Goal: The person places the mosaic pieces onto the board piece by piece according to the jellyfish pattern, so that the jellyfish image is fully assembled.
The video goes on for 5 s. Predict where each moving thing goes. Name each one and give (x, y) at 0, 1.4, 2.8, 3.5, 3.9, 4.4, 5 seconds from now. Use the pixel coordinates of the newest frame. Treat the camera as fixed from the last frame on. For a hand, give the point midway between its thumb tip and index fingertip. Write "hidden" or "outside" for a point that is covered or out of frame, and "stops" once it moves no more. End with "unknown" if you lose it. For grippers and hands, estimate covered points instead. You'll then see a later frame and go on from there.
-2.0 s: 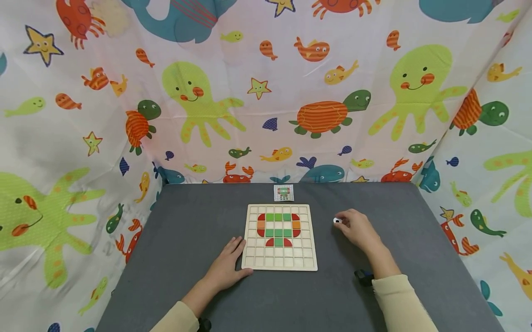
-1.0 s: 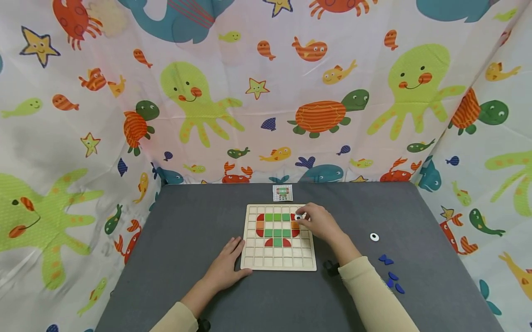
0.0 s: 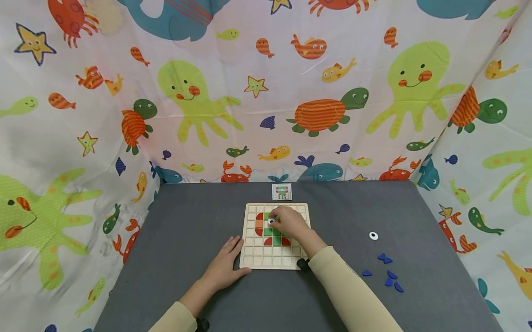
white round eye piece: (373, 235) (373, 235) (373, 235) (373, 235) (372, 235) (371, 235) (352, 224)
right hand: (271, 221) (268, 223) (317, 214) (362, 221) (370, 234) (371, 234) (352, 223)

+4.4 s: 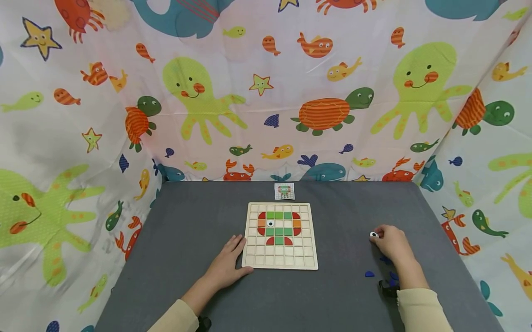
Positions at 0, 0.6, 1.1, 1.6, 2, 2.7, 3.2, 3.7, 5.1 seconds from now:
white round eye piece: (374, 235) (356, 224) (338, 219) (317, 214) (307, 215) (289, 220) stops
right hand: (373, 235) (355, 223) (337, 217) (317, 215) (307, 215) (288, 220) (286, 222) (288, 219) (351, 234)

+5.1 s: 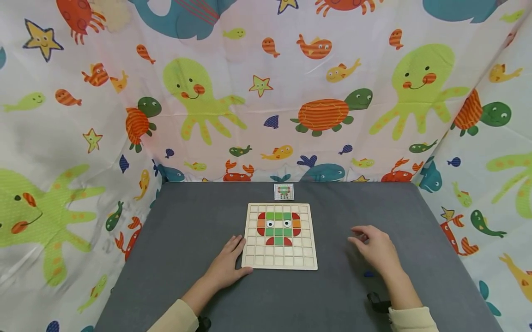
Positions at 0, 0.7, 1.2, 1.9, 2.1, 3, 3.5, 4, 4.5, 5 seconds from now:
blue semicircle mosaic piece: hidden hidden hidden (382, 253) (382, 253) (357, 237) (329, 236) (310, 236) (291, 241) (278, 246)
right hand: (351, 234) (376, 252) (377, 255) (378, 254) (379, 255) (352, 237) (328, 236) (307, 237) (289, 244) (276, 249)

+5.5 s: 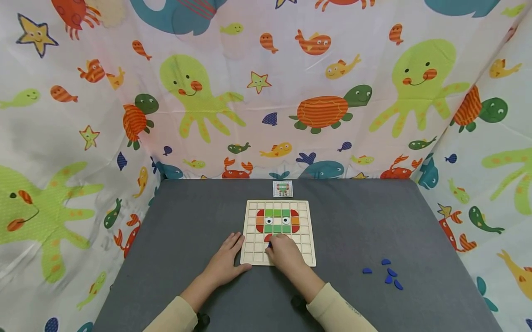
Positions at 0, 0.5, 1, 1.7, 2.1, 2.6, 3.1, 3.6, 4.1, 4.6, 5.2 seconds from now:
blue semicircle mosaic piece: (367, 270) (367, 270) (367, 270) (367, 270) (367, 270) (367, 270) (363, 267) (356, 265) (354, 264) (345, 259) (325, 255)
right hand: (270, 247) (270, 248) (274, 243) (317, 239) (345, 251) (366, 269) (366, 269) (354, 267) (352, 264) (343, 259) (327, 252)

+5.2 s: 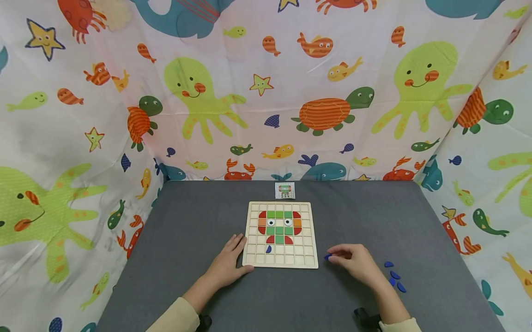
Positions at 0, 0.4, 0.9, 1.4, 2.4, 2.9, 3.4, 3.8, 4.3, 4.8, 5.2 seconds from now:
blue semicircle mosaic piece: (327, 256) (309, 251) (292, 248) (280, 248) stops
right hand: (329, 254) (311, 249) (294, 245) (282, 245) (280, 247) (283, 244) (303, 238) (337, 239) (374, 248) (391, 262) (389, 260)

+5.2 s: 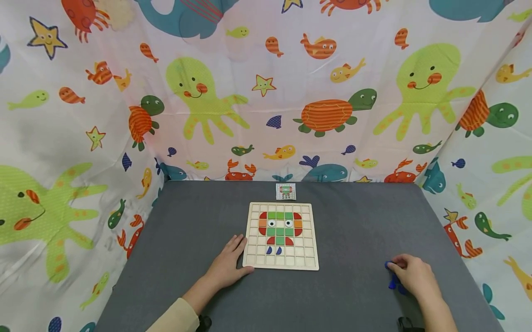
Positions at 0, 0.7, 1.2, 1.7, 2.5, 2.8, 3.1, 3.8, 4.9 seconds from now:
blue semicircle mosaic piece: (388, 265) (387, 260) hidden hidden (315, 247) (306, 248) (297, 249) (291, 248) (289, 250)
right hand: (390, 262) (382, 260) (369, 253) (349, 248) (316, 245) (307, 246) (299, 247) (292, 249) (292, 248)

